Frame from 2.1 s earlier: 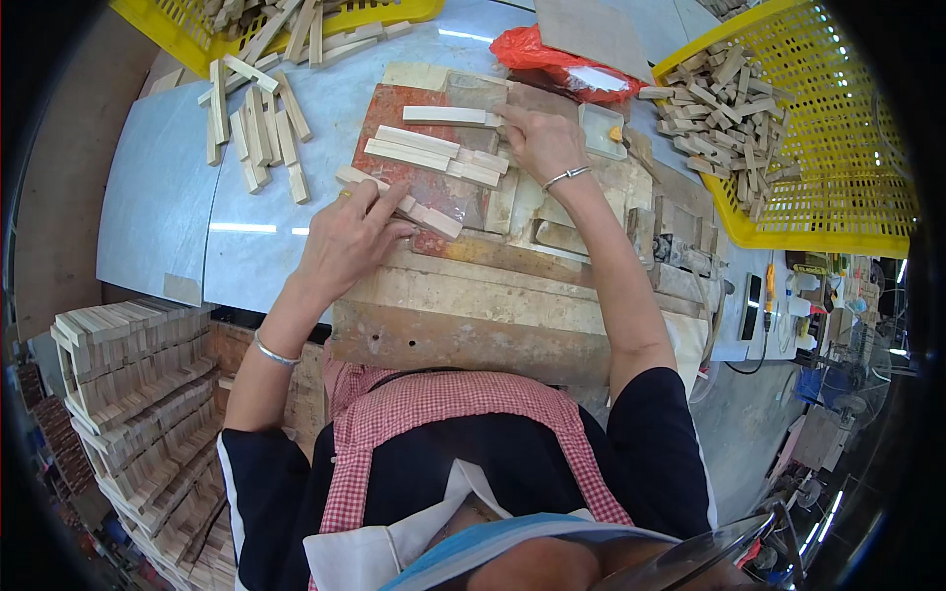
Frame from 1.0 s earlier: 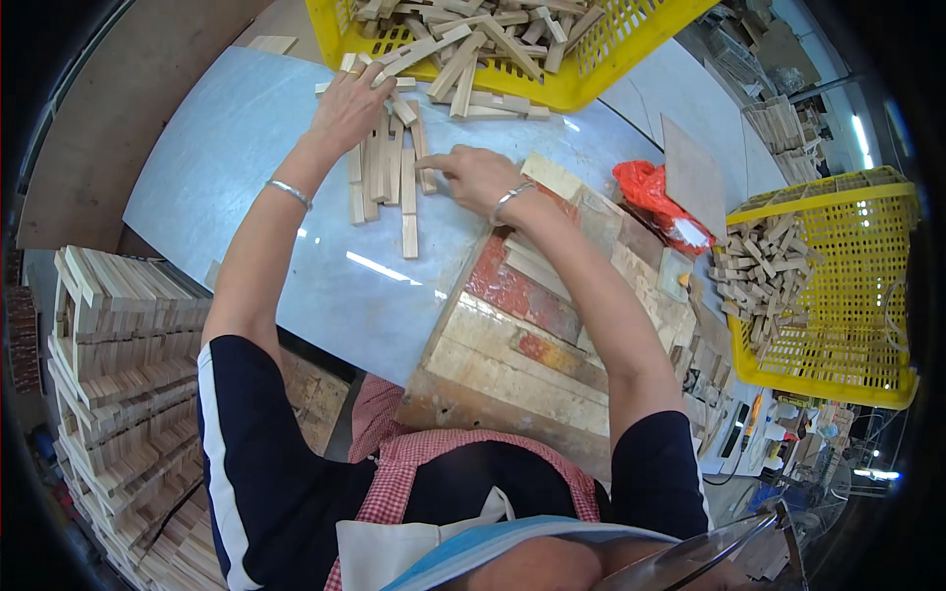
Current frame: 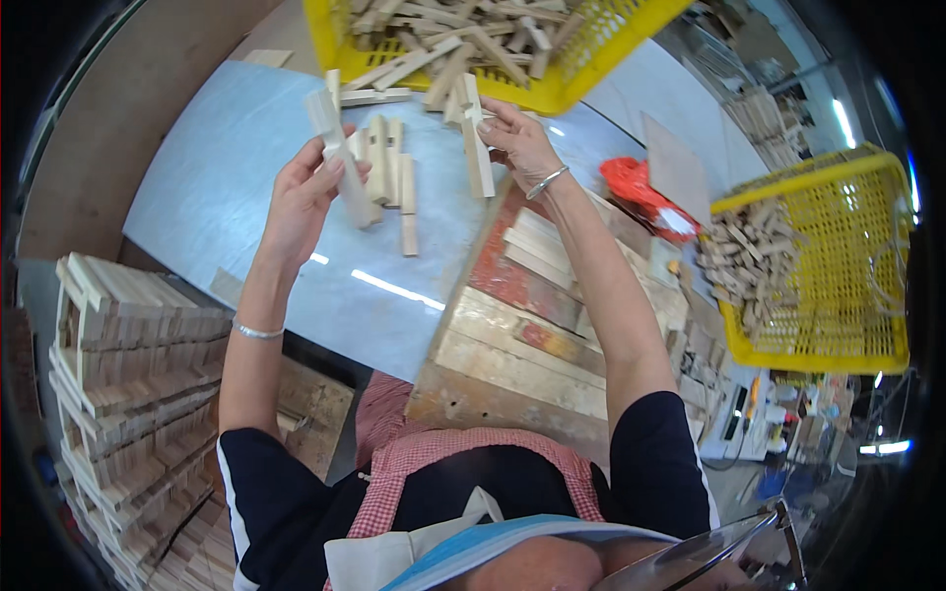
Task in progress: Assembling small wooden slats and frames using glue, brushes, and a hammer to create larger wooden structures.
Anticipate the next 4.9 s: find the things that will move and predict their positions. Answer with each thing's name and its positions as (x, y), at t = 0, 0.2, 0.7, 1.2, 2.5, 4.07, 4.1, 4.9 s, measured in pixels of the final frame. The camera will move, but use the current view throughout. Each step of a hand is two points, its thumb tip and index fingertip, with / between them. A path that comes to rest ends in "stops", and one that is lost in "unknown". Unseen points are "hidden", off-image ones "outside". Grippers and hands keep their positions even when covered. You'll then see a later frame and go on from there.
notched wooden slat: (341, 158) (388, 193) (540, 304) (545, 299) hidden (552, 284) stops
notched wooden slat: (475, 136) (526, 151) (626, 208) (569, 205) (571, 222) stops
notched wooden slat: (377, 158) (377, 158) (377, 158) (377, 158) (343, 181) (549, 303) (548, 302) hidden
notched wooden slat: (408, 204) (408, 204) (408, 204) (408, 204) (409, 186) (578, 217) (577, 215) hidden
notched wooden slat: (359, 182) (359, 182) (359, 182) (359, 182) (359, 182) (359, 182) (359, 182) (334, 184)
left hand: (341, 155)/(352, 128) (387, 193)/(392, 160) (518, 309)/(537, 288) (533, 307)/(557, 296) (335, 178)/(350, 176) (522, 311)/(534, 300) (522, 312)/(536, 300) (360, 225)/(347, 211)
right hand: (474, 129)/(474, 102) (537, 140)/(535, 109) (642, 188)/(629, 165) (595, 221)/(593, 215) (419, 228)/(430, 216) (602, 221)/(595, 213) (600, 223)/(593, 215) (421, 165)/(403, 157)

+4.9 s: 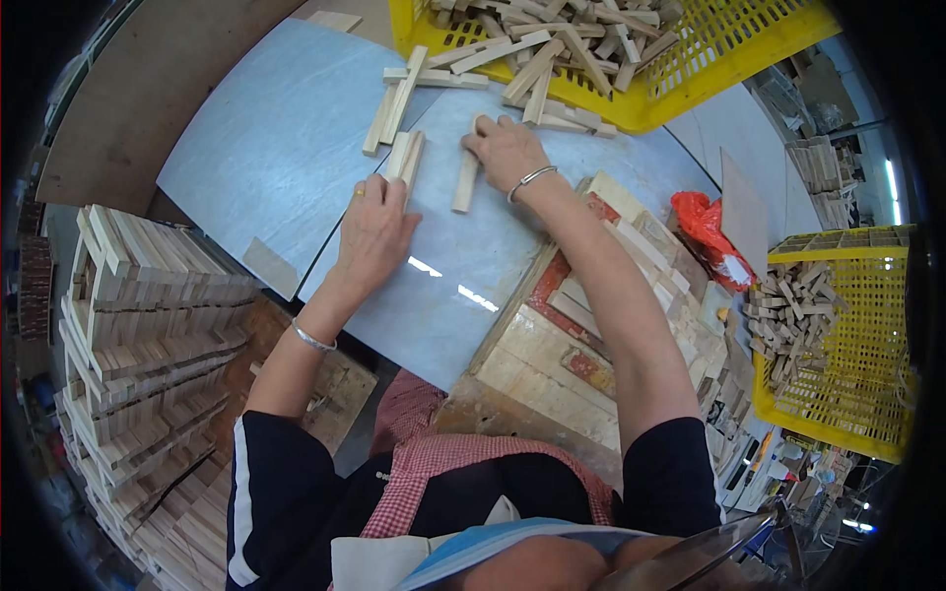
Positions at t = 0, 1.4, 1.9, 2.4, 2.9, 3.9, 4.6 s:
notched wooden slat: (469, 170) (657, 244) (658, 244) (676, 250) stops
notched wooden slat: (409, 167) (579, 346) (590, 338) (611, 344) stops
notched wooden slat: (393, 167) (397, 198) stops
left hand: (414, 214)/(402, 198) (586, 351)/(577, 372) (597, 339)/(594, 363) (581, 248)/(578, 244) (600, 191)/(585, 173) (549, 326)/(555, 224) (549, 327)/(555, 227)
right hand: (487, 160)/(469, 147) (649, 236)/(645, 223) (646, 231)/(643, 216) (700, 242)/(686, 219) (671, 247)/(644, 226) (586, 347)/(647, 308) (580, 348)/(646, 311)

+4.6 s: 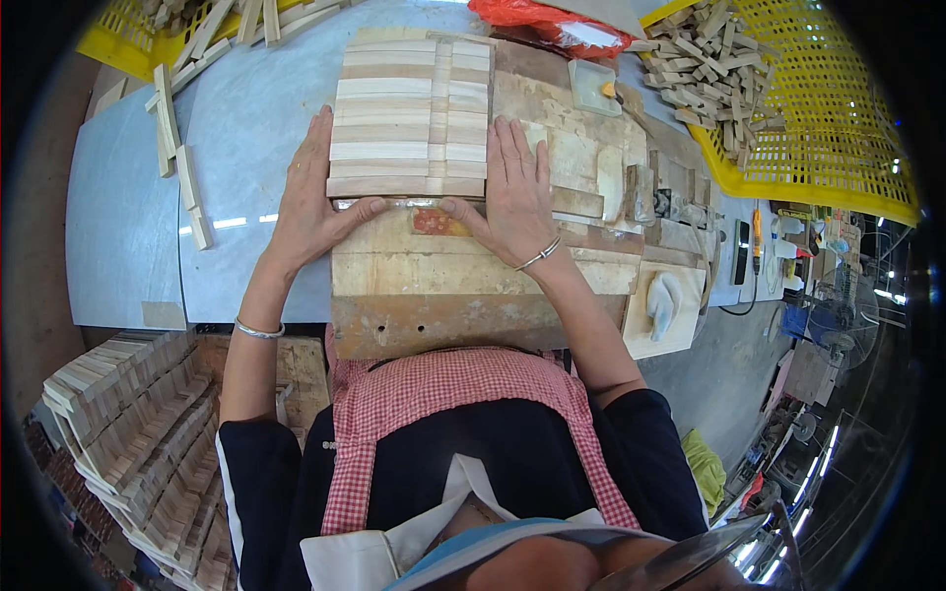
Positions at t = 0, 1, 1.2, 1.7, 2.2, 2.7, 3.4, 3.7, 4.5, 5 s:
wooden-handled glue brush: (633, 103) (633, 103) (633, 103) (633, 103) (633, 103) (632, 102) (672, 72) (643, 26) (636, 27) (627, 25)
left hand: (388, 206)/(332, 112) (407, 210)/(402, 132) (406, 206)/(404, 142) (396, 200)/(394, 135) (409, 100)/(397, 54) (391, 94)/(382, 53) stops
right hand: (440, 207)/(497, 129) (455, 54)/(457, 28) (440, 61)/(435, 47) (436, 62)/(428, 48) (458, 60)/(449, 39) (631, 127)/(635, 116) (644, 64)/(640, 61) (603, 22)/(602, 26) (600, 8)/(596, 32) (599, 9)/(594, 27)

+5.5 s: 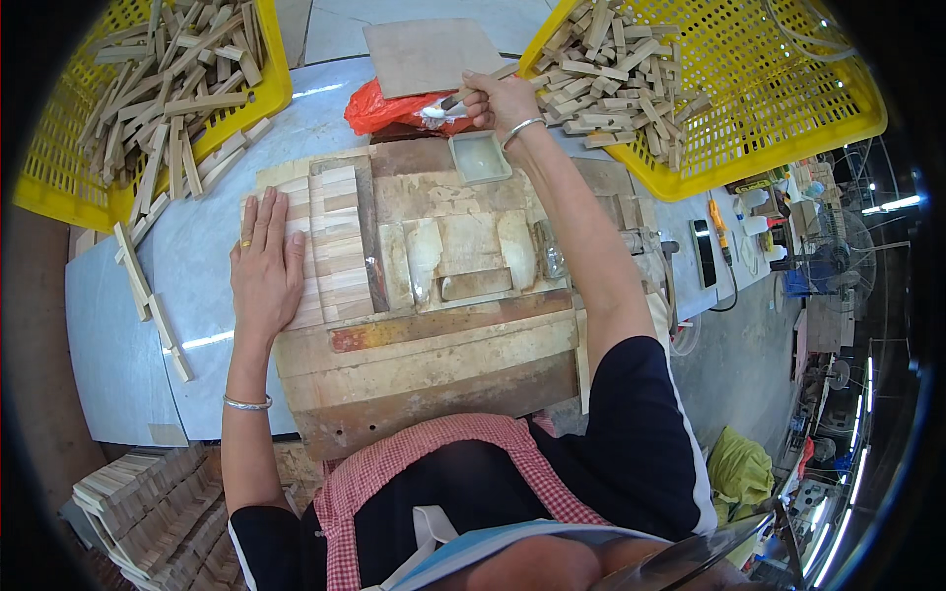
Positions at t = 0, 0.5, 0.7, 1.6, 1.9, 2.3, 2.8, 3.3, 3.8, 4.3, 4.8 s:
wooden-handled glue brush: (473, 90) (464, 93) (452, 88) (338, 216) (351, 294) (333, 193) (322, 174) (349, 321) (313, 145) (352, 337) (327, 188)
right hand: (463, 72)/(464, 88) (459, 77)/(457, 89) (454, 71)/(446, 83) (331, 215)/(339, 211) (346, 293)/(344, 287) (327, 207)/(328, 197) (314, 186)/(326, 188) (339, 330)/(345, 319) (310, 151)/(329, 157) (346, 330)/(340, 330) (323, 179)/(337, 194)

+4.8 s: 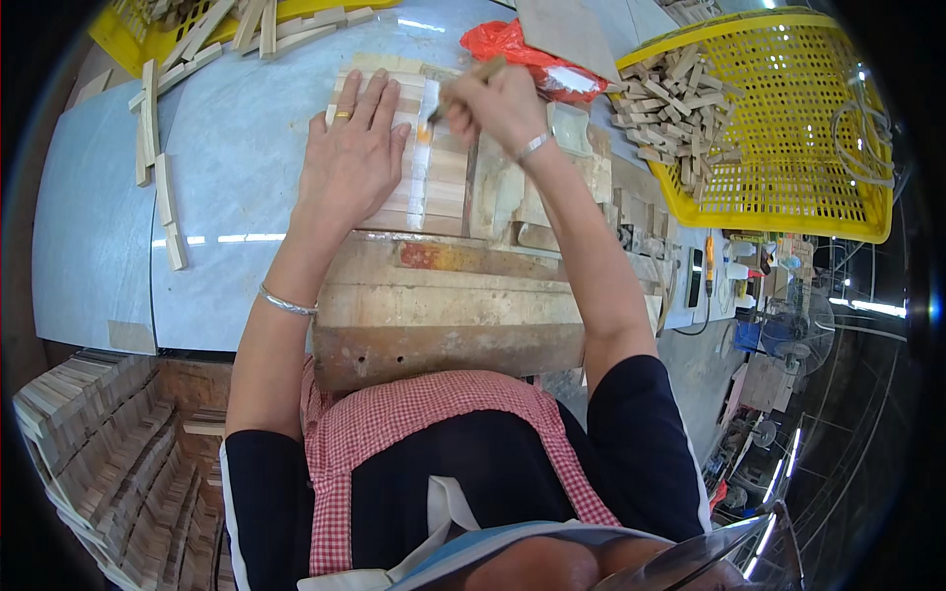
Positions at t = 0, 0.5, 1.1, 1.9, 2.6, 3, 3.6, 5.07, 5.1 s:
wooden-handled glue brush: (460, 93) (423, 109) (426, 123) (472, 209) (452, 162) (455, 252) (447, 50) (598, 143) (598, 143)
left hand: (399, 124)/(388, 84) (400, 125)/(390, 82) (400, 124)/(392, 83) (399, 120)/(388, 79) (392, 121)/(385, 80) (391, 118)/(385, 77) (391, 126)/(385, 85) (356, 107)/(356, 70) (356, 106)/(356, 70)
right hand: (445, 84)/(448, 104) (404, 115)/(428, 123) (409, 121)/(431, 134) (456, 193)/(453, 214) (437, 157)/(433, 182) (434, 247)/(436, 242) (424, 47)/(426, 65) (619, 230)/(629, 222) (617, 239)/(629, 230)

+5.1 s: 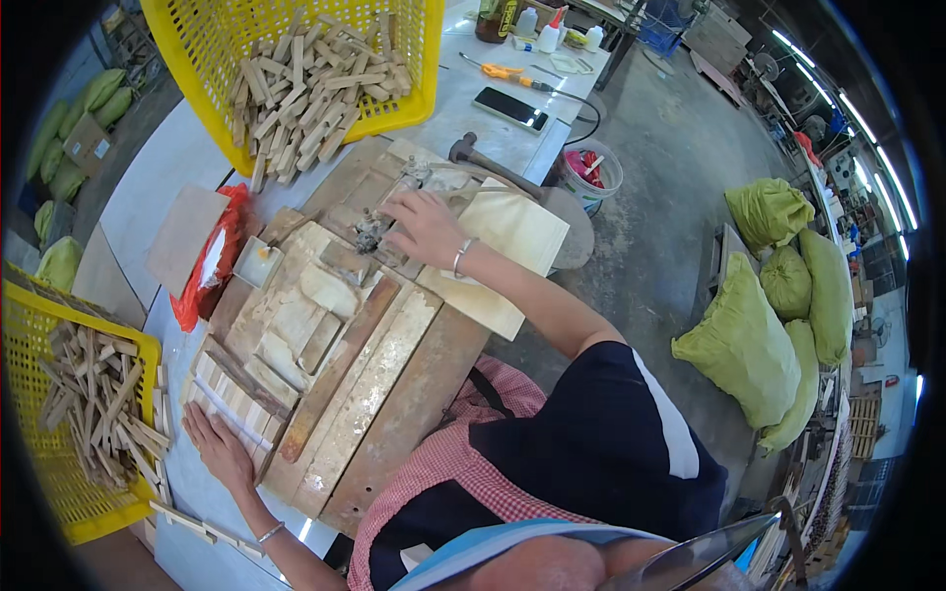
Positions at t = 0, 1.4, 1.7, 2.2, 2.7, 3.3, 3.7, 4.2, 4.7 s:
white work glove: hidden (435, 284) (400, 314) (380, 327) (385, 315) (398, 332) (379, 341) (385, 343) (348, 341)
left hand: (211, 419)/(192, 405) (249, 394)/(225, 374) (400, 343)/(373, 321) (358, 333)/(365, 316) (394, 335)/(338, 299) (350, 333)/(376, 322) (347, 341)/(356, 320) (366, 346)/(360, 345) (338, 363)/(339, 346)
right hand: (380, 235)/(379, 214) (424, 235)/(423, 248) (390, 277)/(378, 282) (403, 318)/(370, 293) (397, 302)/(378, 293) (390, 277)/(362, 259) (409, 329)/(379, 298) (389, 328)/(375, 316) (362, 364)/(334, 312)

